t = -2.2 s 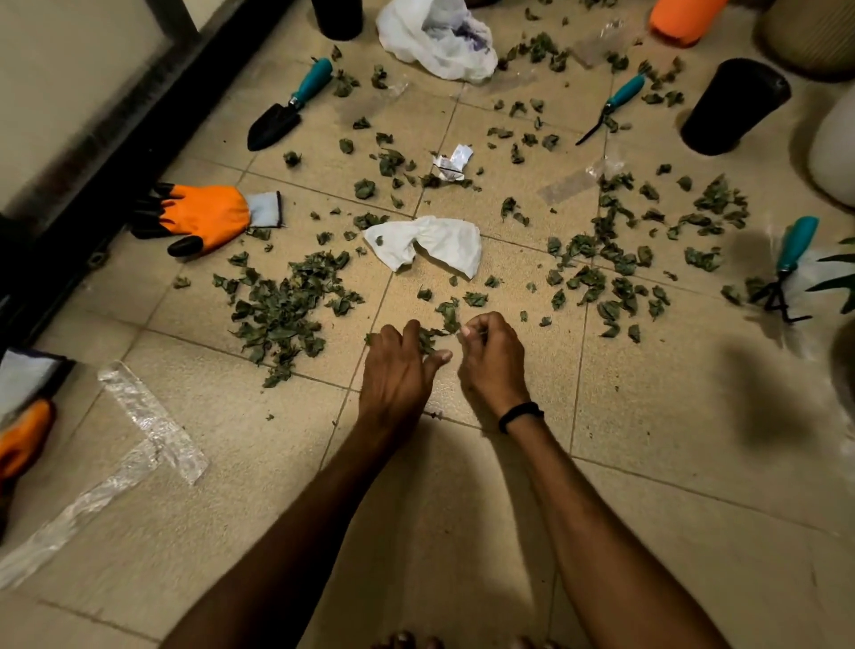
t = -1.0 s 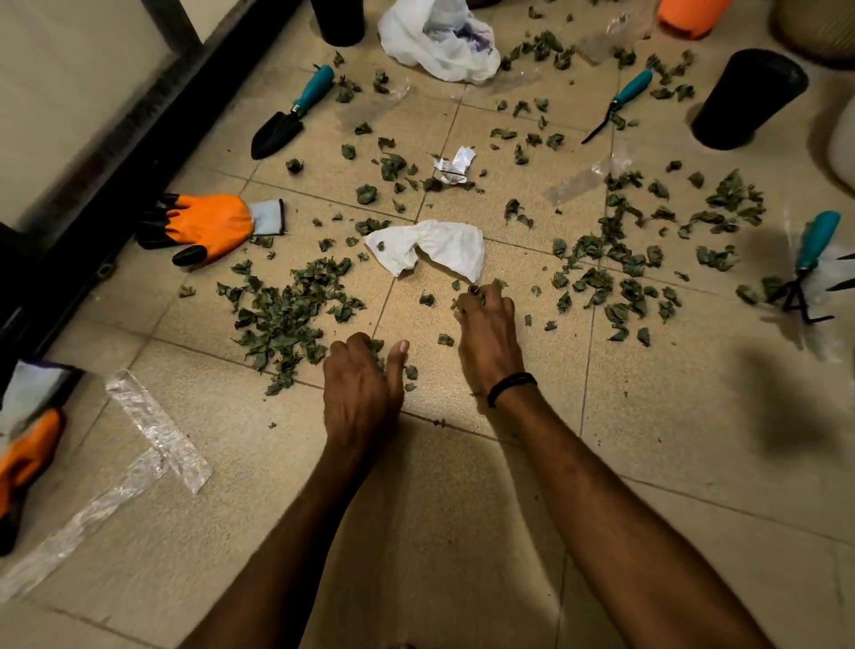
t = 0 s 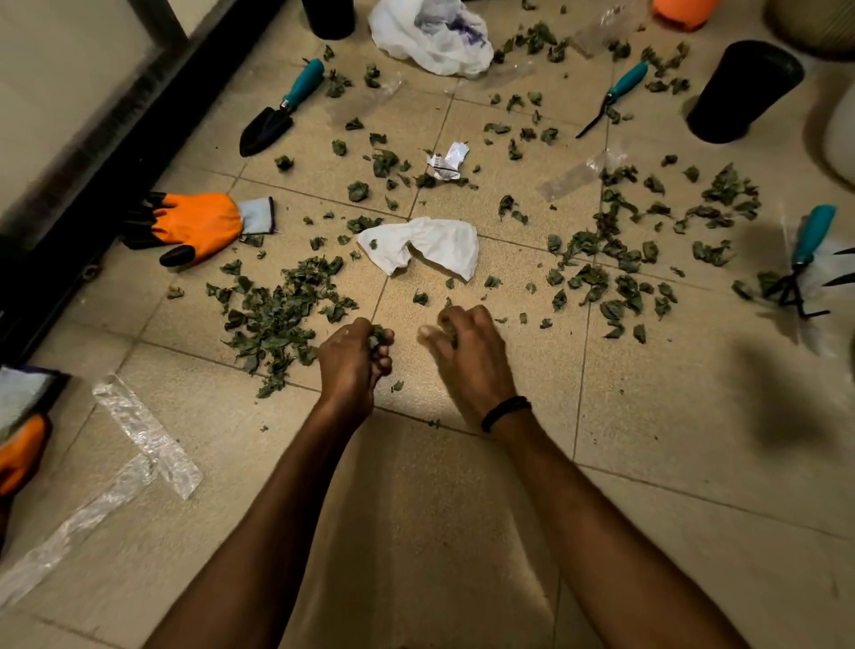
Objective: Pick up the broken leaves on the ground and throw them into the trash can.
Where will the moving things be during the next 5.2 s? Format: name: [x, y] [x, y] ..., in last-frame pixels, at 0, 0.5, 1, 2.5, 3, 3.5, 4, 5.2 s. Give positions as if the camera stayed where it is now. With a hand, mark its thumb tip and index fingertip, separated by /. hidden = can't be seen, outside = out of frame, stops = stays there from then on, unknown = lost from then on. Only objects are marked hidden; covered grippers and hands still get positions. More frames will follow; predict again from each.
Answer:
handful of broken green leaves: [377, 336] [430, 305] [402, 298] [367, 354] [329, 367] [25, 497] hidden hidden
handful of broken green leaves: [449, 328] [507, 285] hidden [550, 351] [376, 468] outside hidden hidden
left hand: [368, 329]/[379, 333] [437, 303]/[423, 301] [412, 301]/[405, 295] [374, 347]/[373, 344] [327, 347]/[331, 366] [7, 478]/[7, 508] unknown
right hand: [425, 329]/[439, 324] [507, 280]/[514, 284] [474, 298]/[484, 306] [541, 325]/[547, 330] [393, 362]/[401, 357] [197, 351]/[199, 362] unknown

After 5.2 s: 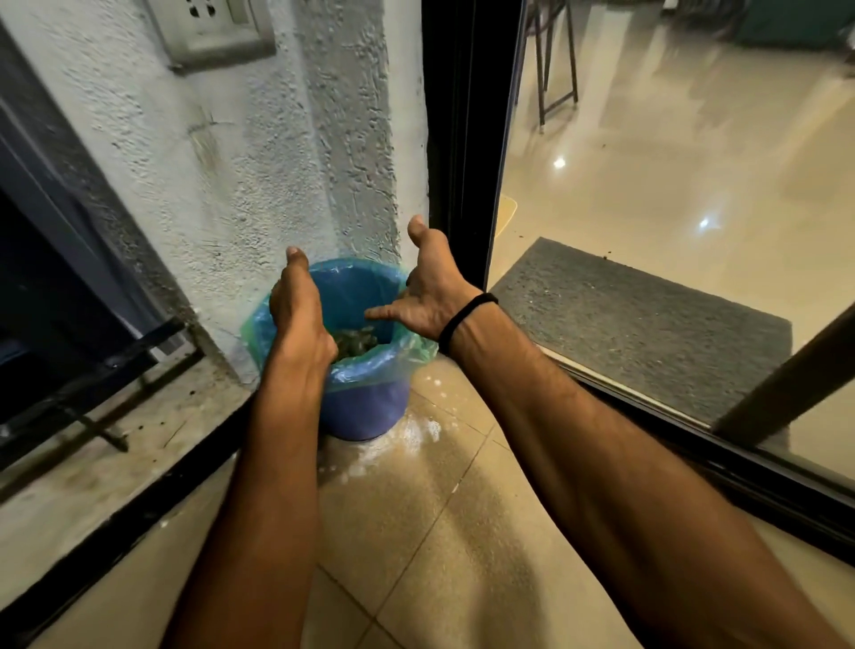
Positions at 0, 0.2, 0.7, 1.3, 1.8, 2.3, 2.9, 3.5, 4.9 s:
left hand: [296, 242]/[319, 267] [290, 246]/[312, 270] [406, 243]/[416, 251] outside outside outside outside outside outside
right hand: [407, 224]/[390, 252] [410, 243]/[397, 294] [491, 257]/[469, 270] outside outside unknown

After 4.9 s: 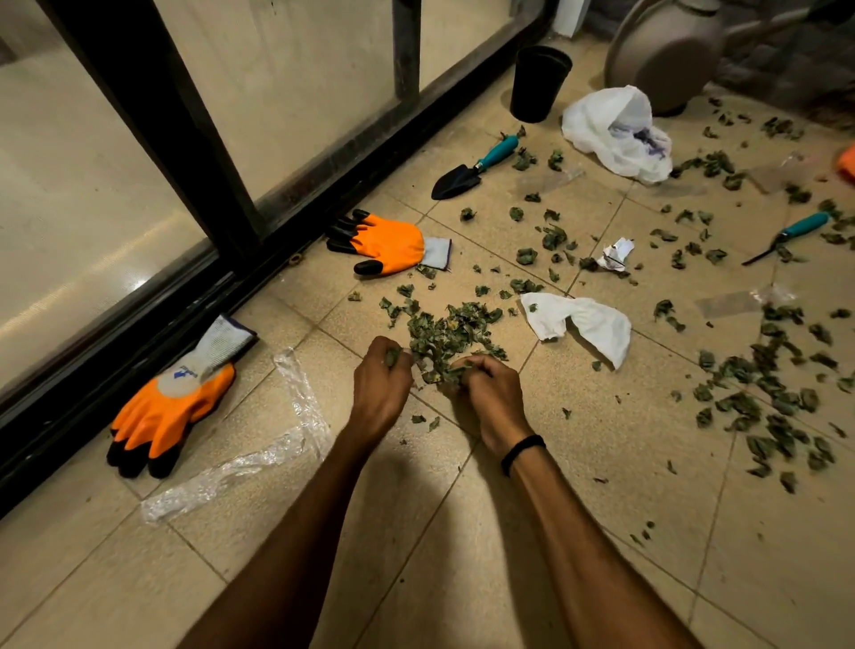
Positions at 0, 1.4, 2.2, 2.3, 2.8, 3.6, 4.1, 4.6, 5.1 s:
handful of broken green leaves: [393, 357] [428, 357] [422, 332] [423, 336] [404, 358] [414, 345] [382, 369] [383, 370] [399, 386]
handful of broken green leaves: [461, 373] [506, 357] [485, 364] [492, 351] [495, 367] [507, 353] [514, 354] [521, 375] [426, 395]
left hand: [407, 352]/[405, 357] [435, 360]/[425, 370] [437, 328]/[421, 337] [457, 357]/[427, 342] [393, 344]/[398, 353] [432, 359]/[418, 359] [377, 358]/[378, 355] [367, 358]/[380, 374] [390, 379]/[391, 374]
right hand: [467, 375]/[455, 367] [513, 355]/[497, 362] [489, 370]/[491, 362] [493, 369]/[498, 351] [487, 370]/[485, 358] [505, 346]/[503, 365] [504, 350]/[508, 360] [519, 343]/[515, 363] [416, 400]/[420, 391]

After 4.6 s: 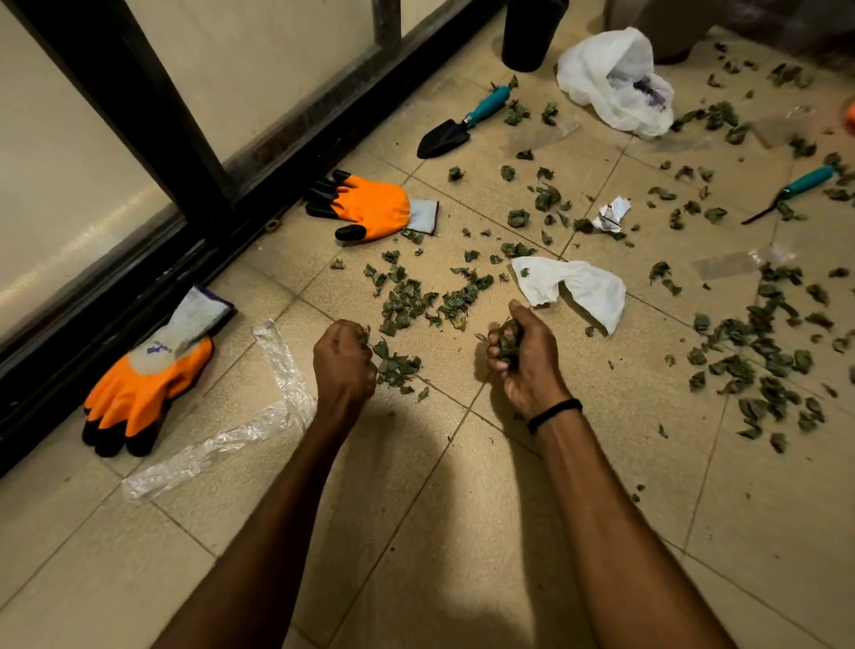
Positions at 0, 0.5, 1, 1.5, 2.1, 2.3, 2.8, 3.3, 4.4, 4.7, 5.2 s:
handful of broken green leaves: [365, 340] [384, 356] hidden hidden hidden hidden outside hidden hidden hidden hidden
handful of broken green leaves: [509, 341] [410, 364] [502, 336] [407, 393] [481, 362] [444, 363] outside hidden hidden hidden hidden
left hand: [350, 328]/[364, 345] [375, 350]/[377, 344] [383, 348]/[377, 365] [326, 338]/[344, 339] [377, 374]/[370, 379] [346, 358]/[341, 370] outside unknown
right hand: [509, 309]/[506, 330] [404, 370]/[408, 361] [493, 327]/[485, 328] [393, 397]/[405, 386] [457, 354]/[464, 354] [417, 358]/[424, 356] outside unknown

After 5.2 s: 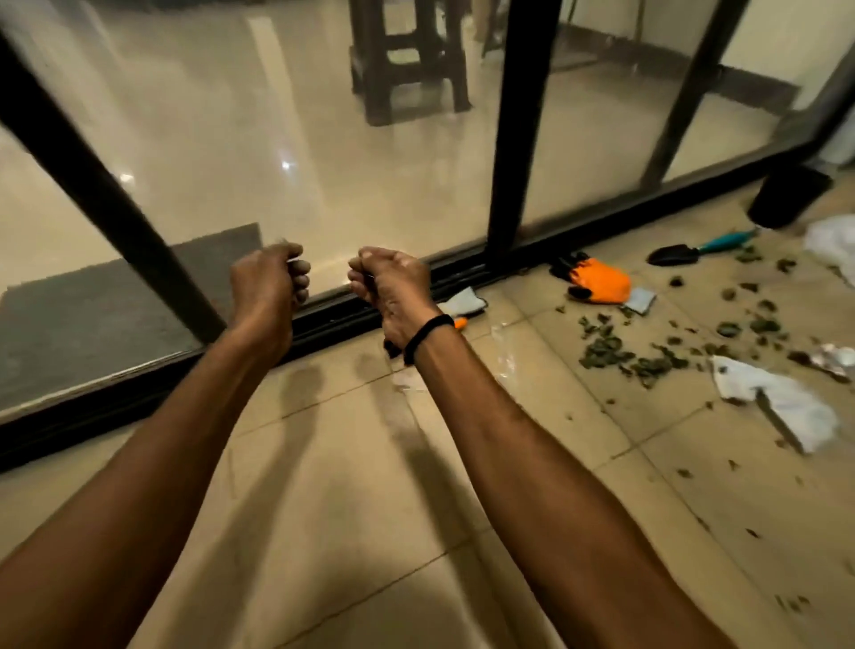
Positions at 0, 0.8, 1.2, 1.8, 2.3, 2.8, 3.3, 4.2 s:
handful of broken green leaves: [604, 351] [604, 351] [604, 351] [604, 351] [604, 351] [604, 351] [570, 294] [583, 314]
left hand: [283, 244]/[303, 247] [522, 272]/[521, 269] [517, 281]/[519, 270] [585, 314]/[595, 301] [597, 314]/[613, 294] [597, 323]/[600, 324] [558, 296]/[568, 293] [572, 310]/[581, 317]
right hand: [358, 261]/[359, 258] [573, 238]/[568, 246] [553, 308]/[554, 289] [632, 310]/[630, 296] [624, 320]/[621, 320] [656, 335]/[658, 332] [626, 327]/[629, 330] [653, 356]/[655, 358]

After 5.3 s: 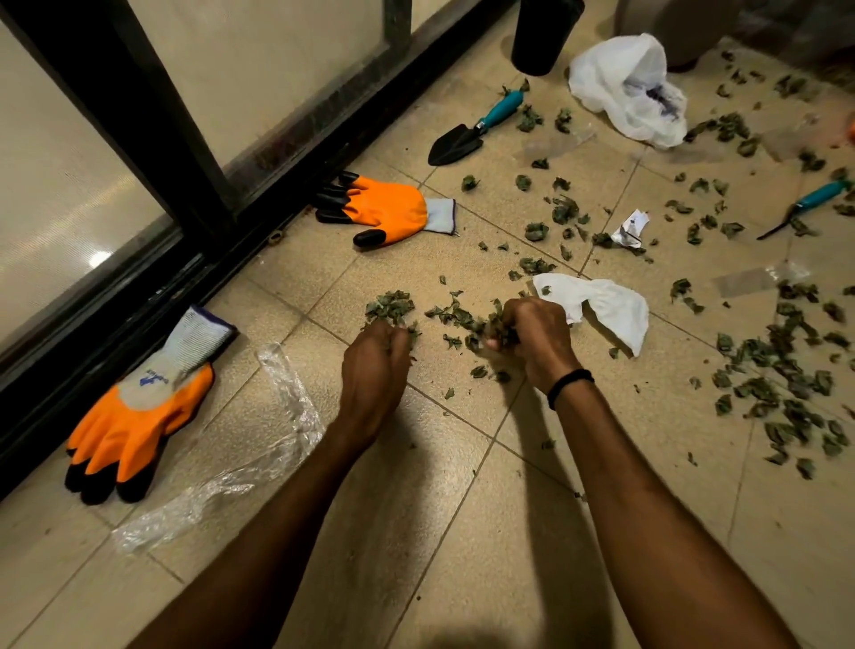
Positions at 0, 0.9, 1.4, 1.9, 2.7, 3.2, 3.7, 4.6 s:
handful of broken green leaves: [391, 321] [395, 321] [403, 354] [397, 337] [387, 309] [369, 311] stops
handful of broken green leaves: [501, 328] [517, 336] [465, 346] [480, 341] [504, 334] [394, 302] [455, 303] [477, 336]
left hand: [398, 327]/[401, 346] [409, 333]/[401, 344] [402, 337]/[415, 334] [437, 315]/[434, 302] [386, 311]/[386, 315] [369, 317]/[367, 325] [354, 309]/[358, 318] [361, 312]/[354, 320]
right hand: [503, 319]/[500, 319] [519, 322]/[506, 312] [444, 349]/[470, 343] [562, 319]/[565, 329] [516, 300]/[500, 327] [395, 301]/[389, 298] [466, 291]/[465, 300] [470, 300]/[476, 309]

